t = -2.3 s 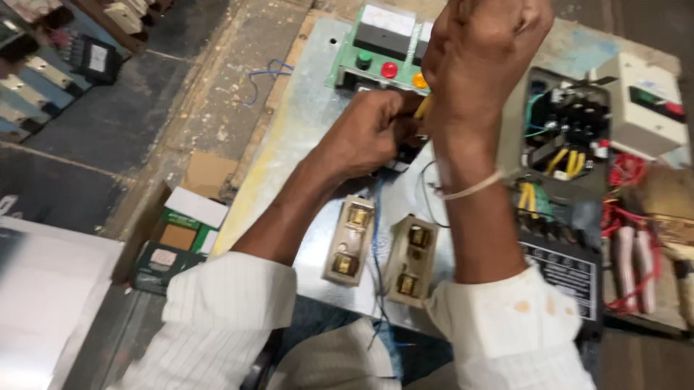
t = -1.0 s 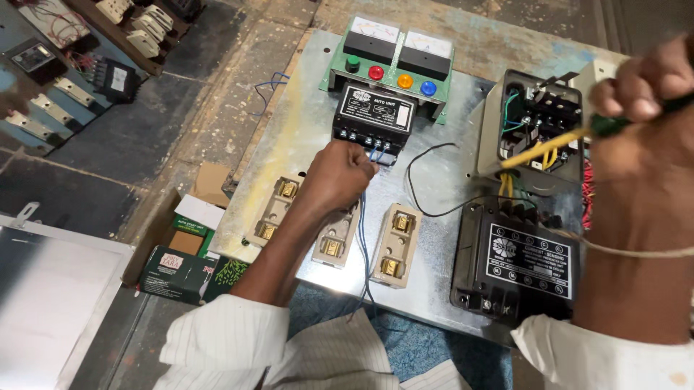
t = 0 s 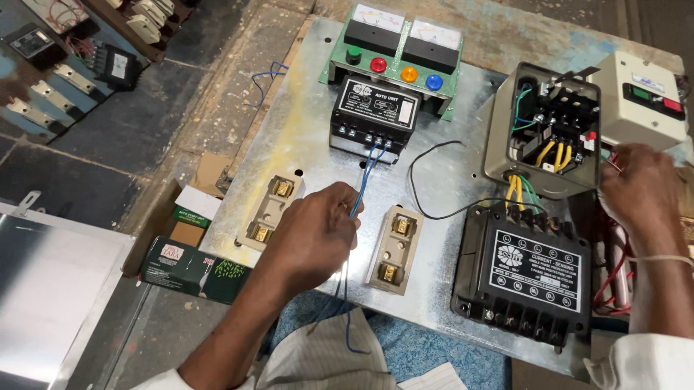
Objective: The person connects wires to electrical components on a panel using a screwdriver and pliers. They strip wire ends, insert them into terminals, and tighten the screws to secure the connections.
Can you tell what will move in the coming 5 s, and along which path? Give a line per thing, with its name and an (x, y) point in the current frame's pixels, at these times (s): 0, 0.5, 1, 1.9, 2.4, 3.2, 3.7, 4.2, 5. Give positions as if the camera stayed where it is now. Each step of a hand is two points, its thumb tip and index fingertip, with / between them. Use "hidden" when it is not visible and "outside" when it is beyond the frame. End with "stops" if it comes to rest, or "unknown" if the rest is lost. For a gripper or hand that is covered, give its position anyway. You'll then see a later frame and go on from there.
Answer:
green and yellow screwdriver: (607, 186) (607, 217) stops
pair of blue wires: (354, 214) (350, 229) (365, 216) (391, 225) (395, 203) (395, 199) (394, 202) (401, 195) (395, 194)
left hand: (347, 216)/(356, 210) (355, 232)/(357, 237) (342, 239)/(350, 240) (375, 210)/(391, 205) (382, 203)/(368, 198) (379, 207)/(377, 194) (355, 227)/(366, 220) (366, 217)/(376, 216) (350, 206)/(361, 203)
right hand: (601, 166)/(617, 159) (388, 208)/(381, 207) (364, 238)/(370, 242) (393, 273)/(399, 226) (458, 231)/(462, 220) (446, 205)/(448, 194) (409, 207)/(412, 209) (422, 189)/(420, 192) (428, 185)/(434, 180)

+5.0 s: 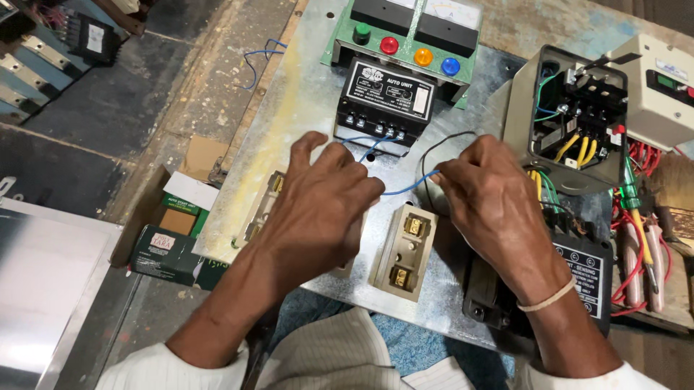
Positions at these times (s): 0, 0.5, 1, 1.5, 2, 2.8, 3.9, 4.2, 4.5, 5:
pair of blue wires: (407, 188) (389, 139) (378, 139) (355, 175) (371, 178) (403, 130) (392, 128) (385, 137) (387, 138) (378, 137)
left hand: (358, 203)/(370, 199) (341, 164)/(352, 133) (338, 202)/(336, 191) (348, 161)/(360, 135) (386, 143)/(378, 91) (415, 142)/(425, 141) (348, 168)/(376, 143) (348, 174)/(374, 153) (353, 175)/(380, 149) (369, 165)/(372, 151)
right hand: (442, 178)/(448, 173) (420, 144)/(409, 135) (408, 148)/(414, 167) (358, 221)/(356, 215) (353, 224)/(354, 231) (394, 180)/(390, 178) (405, 144)/(416, 140) (406, 151)/(414, 146) (405, 153)/(408, 147) (394, 151)/(395, 144)

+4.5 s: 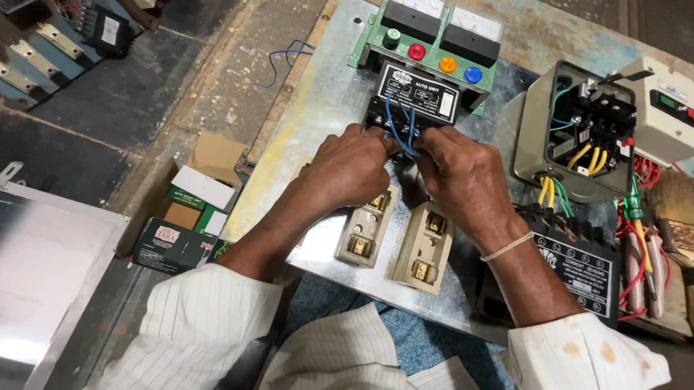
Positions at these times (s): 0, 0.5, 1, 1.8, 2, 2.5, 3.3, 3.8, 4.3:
pair of blue wires: (403, 141) (395, 140) (395, 138) (387, 146) (387, 146) (417, 130) (393, 128) (389, 112) (382, 118)
metal panel with mounted electrical components: (434, 190) (434, 190) (434, 190) (434, 190) (434, 190) (440, 196) (436, 226) (435, 252) (435, 245)
left hand: (368, 175)/(394, 152) (384, 167)/(387, 153) (372, 166)/(379, 156) (367, 280)/(406, 227) (372, 279)/(405, 238) (407, 302)/(441, 271) (401, 324)/(434, 301) (408, 332)/(422, 328) (408, 332)/(427, 323)
right hand: (422, 155)/(425, 150) (411, 154)/(413, 147) (414, 161)/(409, 145) (402, 174)/(404, 148) (392, 173)/(399, 159) (414, 158)/(405, 148) (398, 172)/(412, 153) (415, 154)/(410, 151) (386, 150)/(392, 135)

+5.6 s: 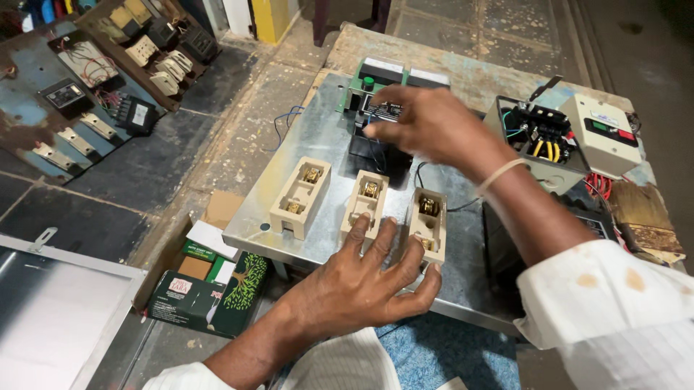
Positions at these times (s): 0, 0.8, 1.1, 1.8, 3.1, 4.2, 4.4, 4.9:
pair of blue wires: (371, 119) (377, 136) (379, 141) (387, 150) hidden hidden hidden (382, 153)
left hand: (412, 290)/(431, 268) (407, 290)/(399, 271) (408, 288)/(397, 270) (410, 287)/(400, 269) (412, 282)/(400, 262) (414, 282)/(398, 270) stops
right hand: (370, 130)/(382, 103) (385, 161)/(394, 150) (395, 165)/(395, 156) (389, 167)/(391, 150) (374, 143)/(383, 138) (381, 152)/(384, 141) (378, 159)/(382, 149) (386, 140)/(384, 138)

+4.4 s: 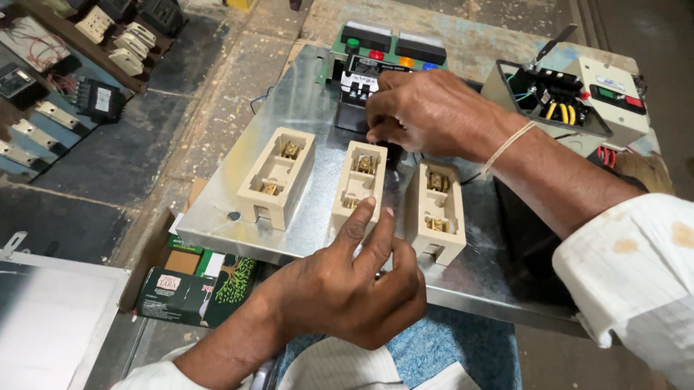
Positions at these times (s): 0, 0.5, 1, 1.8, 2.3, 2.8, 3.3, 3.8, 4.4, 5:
pair of blue wires: hidden (377, 132) (395, 116) (410, 101) (428, 126) (441, 144) (451, 157) (464, 168) (441, 174) (499, 137)
metal panel with mounted electrical components: (414, 171) (416, 173) (419, 170) (445, 167) (533, 107) (559, 79) (570, 72) (559, 60) (560, 53) (557, 47)
left hand: (411, 281)/(397, 267) (413, 283)/(400, 267) (415, 283)/(403, 267) (440, 218)/(412, 210) (458, 54)/(444, 34) (516, 14)/outside (535, 24)/outside (532, 4)/outside outside outside
right hand: (372, 139)/(377, 127) (381, 117)/(378, 116) (386, 141)/(399, 65) (550, 106)/(546, 52) (423, 177)/(420, 173) (399, 84)/(397, 88) (454, 101)/(446, 89) (446, 131)/(441, 106) (418, 162)/(434, 151) (479, 144)/(484, 137)

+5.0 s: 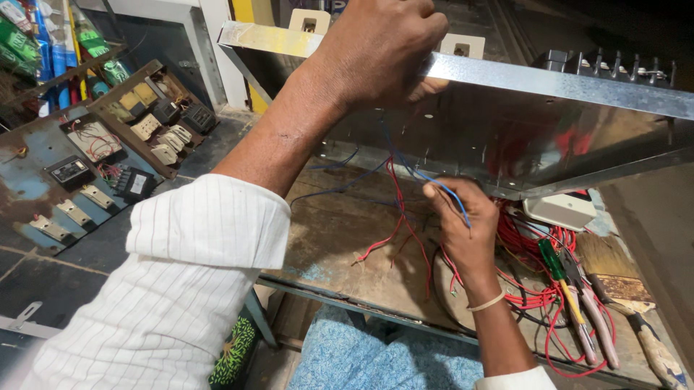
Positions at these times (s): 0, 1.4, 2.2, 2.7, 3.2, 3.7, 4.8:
pair of blue wires: (434, 182) (387, 145) (406, 196) (388, 155) (379, 142) (383, 146) hidden
left hand: (436, 86)/(423, 39) (445, 88)/(432, 44) (446, 91)/(429, 51) (445, 84)/(428, 49) (449, 88)/(430, 51) (450, 97)/(426, 57) (445, 102)/(422, 58)
right hand: (428, 191)/(432, 187) (411, 202)/(390, 173) (398, 188)/(394, 168) (394, 172)/(387, 167) (375, 157)/(381, 164) (378, 138)/(375, 148) (394, 158)/(389, 138)

